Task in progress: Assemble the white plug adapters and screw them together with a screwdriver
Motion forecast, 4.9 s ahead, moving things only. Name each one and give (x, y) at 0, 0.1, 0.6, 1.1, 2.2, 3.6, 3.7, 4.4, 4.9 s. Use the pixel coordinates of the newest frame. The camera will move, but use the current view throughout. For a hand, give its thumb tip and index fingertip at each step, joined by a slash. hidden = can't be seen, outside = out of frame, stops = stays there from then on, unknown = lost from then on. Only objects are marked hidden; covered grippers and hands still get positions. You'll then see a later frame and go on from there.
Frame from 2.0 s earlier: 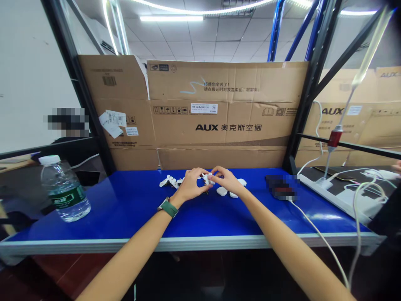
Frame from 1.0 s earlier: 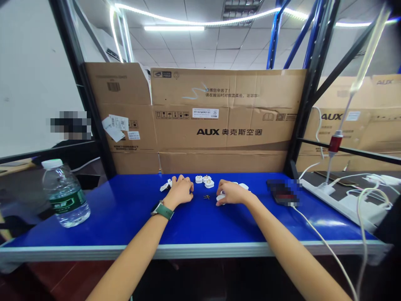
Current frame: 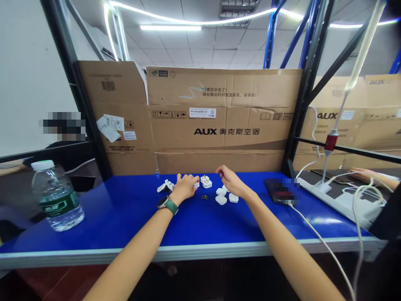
small screwdriver: hidden hidden (225, 173) (213, 188) (213, 188) (212, 185) (211, 187) (213, 184) (212, 188)
white plug adapter body: (196, 184) (196, 185) (205, 191) (212, 208) stops
left hand: (195, 188)/(198, 184) (194, 188)/(198, 183) (206, 198)/(205, 186) (213, 218)/(214, 201) (214, 217)/(216, 207) stops
right hand: (224, 180)/(215, 175) (222, 177)/(214, 171) (227, 164)/(226, 161) (214, 179)/(215, 176) (213, 184)/(210, 184) (209, 181)/(207, 180) (208, 183)/(207, 181) (210, 179)/(207, 173) (210, 181)/(206, 178)

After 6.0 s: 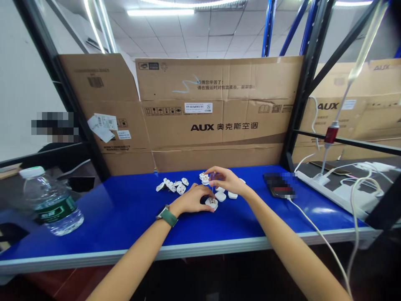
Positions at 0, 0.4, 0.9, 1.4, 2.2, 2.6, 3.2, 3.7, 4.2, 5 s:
right hand: (210, 183)/(206, 175) (214, 175)/(211, 168) (211, 181)/(208, 176) (211, 181)/(209, 176) (211, 182)/(209, 177) (213, 178)/(210, 176) (215, 203)/(210, 204) (215, 205)/(212, 205) (216, 207)/(214, 207) (216, 202)/(213, 200)

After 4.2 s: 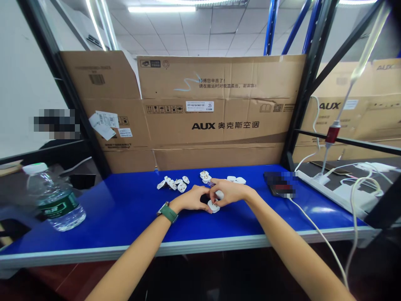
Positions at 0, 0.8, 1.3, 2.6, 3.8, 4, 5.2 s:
small screwdriver: (211, 185) (213, 183) (213, 182) (221, 186) hidden hidden hidden
white plug pin plate: hidden (213, 199) (213, 200) (212, 201) (213, 201) (213, 200) (210, 188)
left hand: (213, 214)/(215, 203) (215, 209)/(217, 195) (215, 210)/(216, 199) (213, 205)/(215, 201) (215, 208)/(217, 200) (213, 204)/(217, 198) (211, 193)/(212, 187)
right hand: (217, 205)/(214, 204) (217, 200)/(214, 198) (214, 199)/(213, 196) (215, 193)/(218, 193) (218, 204)/(217, 198) (218, 202)/(217, 195) (212, 188)/(215, 185)

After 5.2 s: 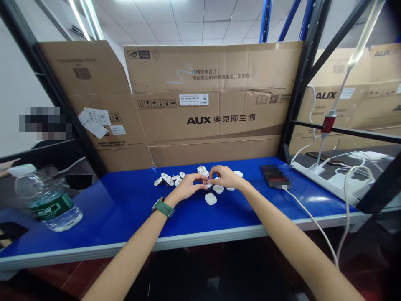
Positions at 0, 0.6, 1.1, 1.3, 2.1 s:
left hand: (207, 187)/(209, 182) (206, 181)/(207, 179) (205, 181)/(206, 176) (205, 184)/(206, 176) (204, 177)/(204, 176)

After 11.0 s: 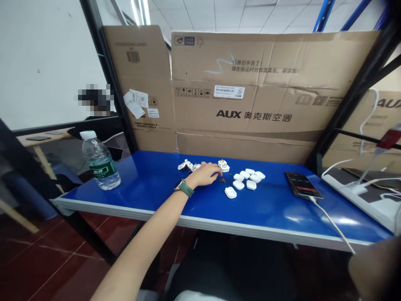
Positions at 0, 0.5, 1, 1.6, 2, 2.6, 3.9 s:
white plug adapter body: (231, 192) (231, 192) (234, 191) (238, 187) (242, 183) stops
white plug adapter: (222, 163) (222, 163) (222, 163) (222, 163) (222, 163) (222, 163) (226, 187)
left hand: (217, 174)/(221, 177) (218, 173)/(222, 176) (232, 188)/(230, 184) (225, 176)/(233, 172) (223, 175)/(228, 177) (214, 166)/(219, 166) (216, 178)/(225, 179)

